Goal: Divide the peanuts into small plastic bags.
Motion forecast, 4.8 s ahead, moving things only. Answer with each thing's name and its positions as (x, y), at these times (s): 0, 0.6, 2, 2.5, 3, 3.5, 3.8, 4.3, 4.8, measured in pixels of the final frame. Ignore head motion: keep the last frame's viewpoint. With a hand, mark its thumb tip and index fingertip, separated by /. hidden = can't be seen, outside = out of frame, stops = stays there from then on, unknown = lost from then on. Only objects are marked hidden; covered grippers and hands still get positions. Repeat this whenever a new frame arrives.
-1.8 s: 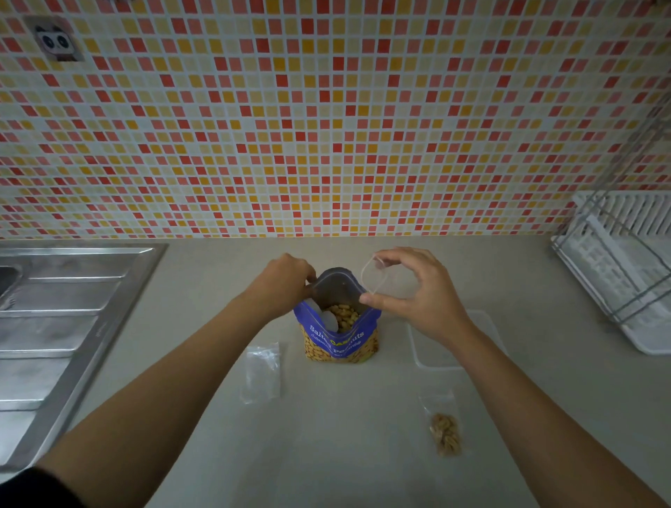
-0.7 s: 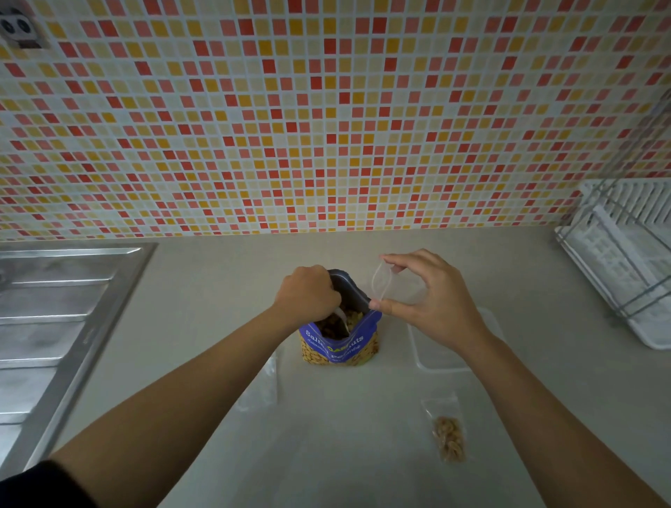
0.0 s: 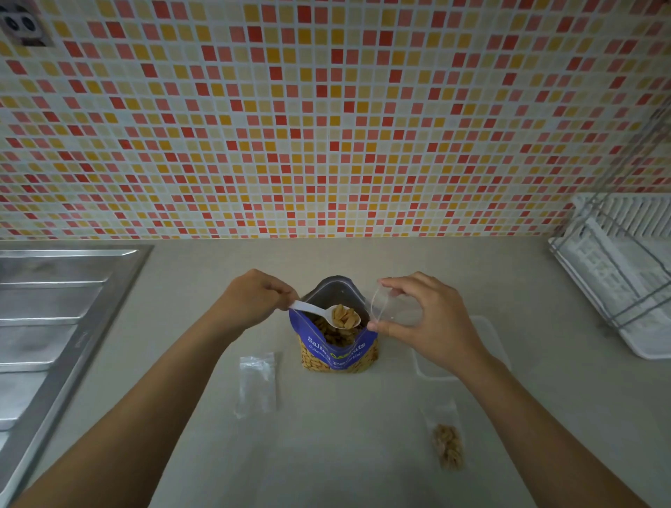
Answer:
white plastic spoon: (323, 312) (309, 281) (343, 322) (335, 310) (305, 291) (333, 275) (346, 247) (323, 323) (309, 310)
small clear zip bag: (395, 307) (362, 303) (434, 301) (417, 310) (363, 318) (357, 306) (379, 302) (399, 317) (427, 337)
left hand: (286, 292)/(298, 297) (270, 256)/(281, 262) (335, 296)/(328, 307) (306, 286)/(313, 293) (269, 273)/(280, 277) (320, 245)/(326, 252) (343, 187)/(337, 199) (316, 297)/(318, 279) (384, 331)/(377, 317)
right hand: (366, 324)/(375, 280) (338, 320)/(351, 281) (388, 296)/(411, 260) (376, 313)/(398, 275) (345, 322)/(364, 290) (335, 311)/(357, 282) (344, 292)/(368, 265) (371, 285)/(398, 271) (390, 281)/(412, 279)

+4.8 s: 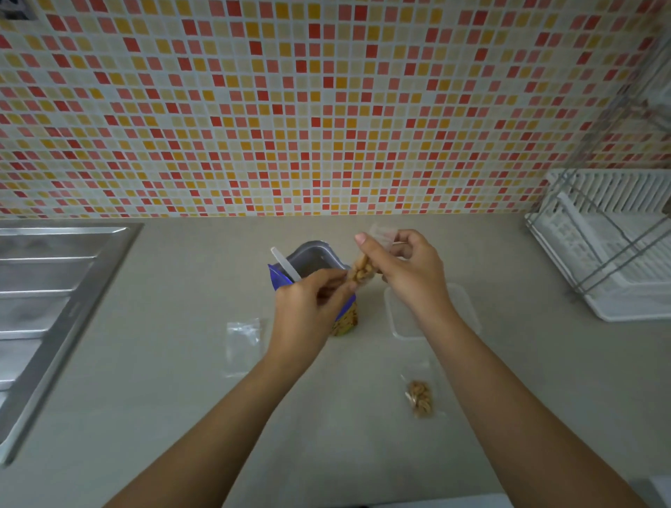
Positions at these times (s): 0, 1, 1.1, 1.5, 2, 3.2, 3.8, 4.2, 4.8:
small clear zip bag: (370, 258) (399, 393) (398, 394) (346, 387) stops
small clear zip bag: hidden hidden hidden (246, 346) (244, 347) (269, 358) (297, 355) stops
left hand: (353, 282)/(348, 271) (373, 401)/(371, 408) (368, 399)/(366, 407) (230, 365)/(228, 370) (227, 355)/(226, 354) (236, 335)/(240, 326) (266, 344)/(273, 334) (269, 352)/(276, 337) (267, 360)/(277, 342)
right hand: (357, 235)/(381, 237) (394, 368)/(400, 361) (397, 362)/(404, 354) (305, 385)/(309, 374) (287, 396)/(301, 368) (291, 345)/(281, 337) (315, 342)/(305, 333) stops

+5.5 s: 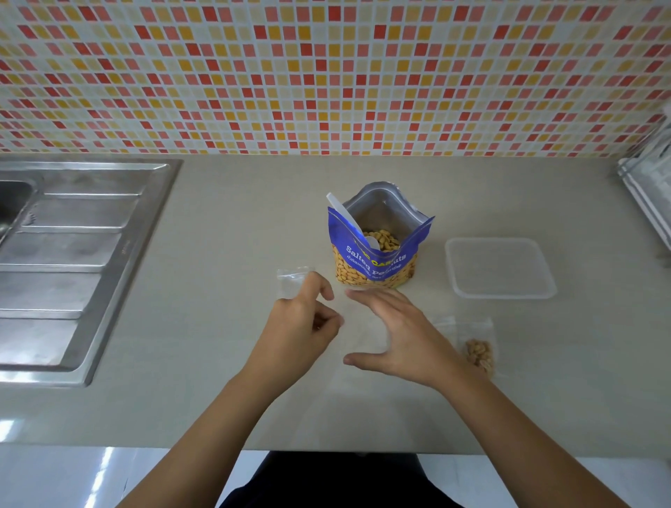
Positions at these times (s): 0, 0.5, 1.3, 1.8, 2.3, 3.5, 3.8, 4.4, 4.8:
white plastic spoon: (350, 220) (350, 220) (357, 228) (369, 228) (382, 228) (356, 186) (370, 184) (354, 128) (366, 175)
small clear zip bag: (362, 323) (371, 317) (449, 234) (471, 215) (486, 223) (409, 215) (408, 212) (437, 202) (460, 204)
left hand: (338, 317)/(332, 299) (342, 304)/(333, 265) (344, 190)/(336, 192) (371, 216)/(370, 212) (371, 196)/(368, 212) (320, 152)/(332, 160) (347, 141)/(355, 151) (341, 76)/(341, 95) (379, 224)/(371, 220)
right hand: (341, 359)/(345, 288) (349, 337)/(353, 293) (417, 252)/(436, 195) (440, 225)/(467, 173) (453, 235)/(479, 182) (377, 226)/(403, 189) (377, 222)/(401, 191) (409, 200)/(435, 167) (431, 204)/(459, 164)

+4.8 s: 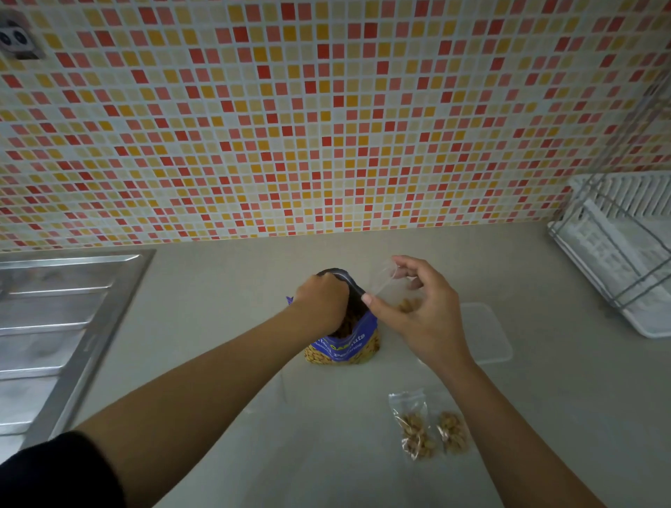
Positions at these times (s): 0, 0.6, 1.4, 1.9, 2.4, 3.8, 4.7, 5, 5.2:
white plastic spoon: (316, 268) (336, 307) (299, 276) (310, 272) (326, 245) (299, 297) stops
small clear zip bag: (397, 290) (413, 289) (345, 307) (338, 304) (353, 298) (332, 325) (398, 465) (360, 458) (360, 458)
left hand: (336, 306)/(329, 302) (314, 278)/(316, 287) (260, 258)/(273, 260) (277, 244)/(288, 248) (316, 194)/(320, 200) (330, 315)/(342, 319) (367, 443)/(353, 460) (258, 403)/(254, 410) (255, 383)/(242, 396)
right hand: (368, 296)/(392, 257) (380, 298)/(406, 259) (339, 315)/(361, 275) (329, 310)/(350, 276) (332, 295)/(359, 264) (366, 254)/(365, 255) (389, 400)/(390, 381) (332, 412)/(328, 401) (296, 444)/(303, 420)

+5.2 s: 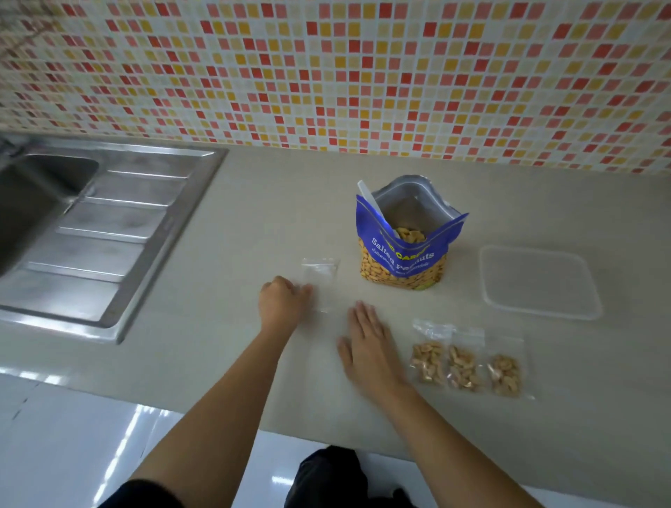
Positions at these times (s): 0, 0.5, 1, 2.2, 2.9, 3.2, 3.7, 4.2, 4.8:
white plastic spoon: (372, 202) (372, 202) (372, 202) (372, 202) (372, 202) (372, 202) (372, 202) (388, 207) (406, 230)
small clear zip bag: (319, 284) (310, 282) (310, 275) (361, 261) (390, 230) (398, 240) (427, 227) (468, 207) (481, 198)
left hand: (310, 283)/(296, 293) (306, 279)/(296, 285) (305, 292)/(290, 271) (323, 259)/(327, 251) (356, 236)/(365, 216) (369, 231)/(374, 233) (339, 131)/(338, 151) (394, 172)/(385, 170) (408, 199)/(398, 200)
right hand: (341, 344)/(349, 328) (336, 346)/(353, 318) (333, 299)/(338, 283) (392, 257)/(403, 243) (417, 239)/(433, 189) (367, 278)/(382, 184) (396, 246)/(411, 193) (434, 220)/(458, 171) (447, 208)/(475, 166)

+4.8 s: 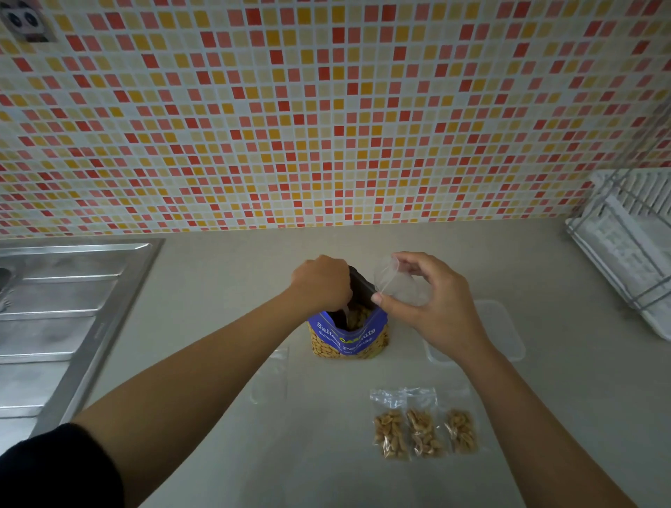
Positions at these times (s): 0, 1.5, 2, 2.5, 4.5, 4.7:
white plastic spoon: (346, 311) hidden hidden (330, 280) (303, 266) (308, 264)
small clear zip bag: (402, 284) (368, 293) (368, 281) (391, 270) (371, 295) (368, 293)
right hand: (375, 298)/(391, 258) (342, 309)/(362, 275) (337, 284)/(361, 256) (361, 272)/(390, 239) (351, 310)/(371, 275) (346, 310)/(366, 273)

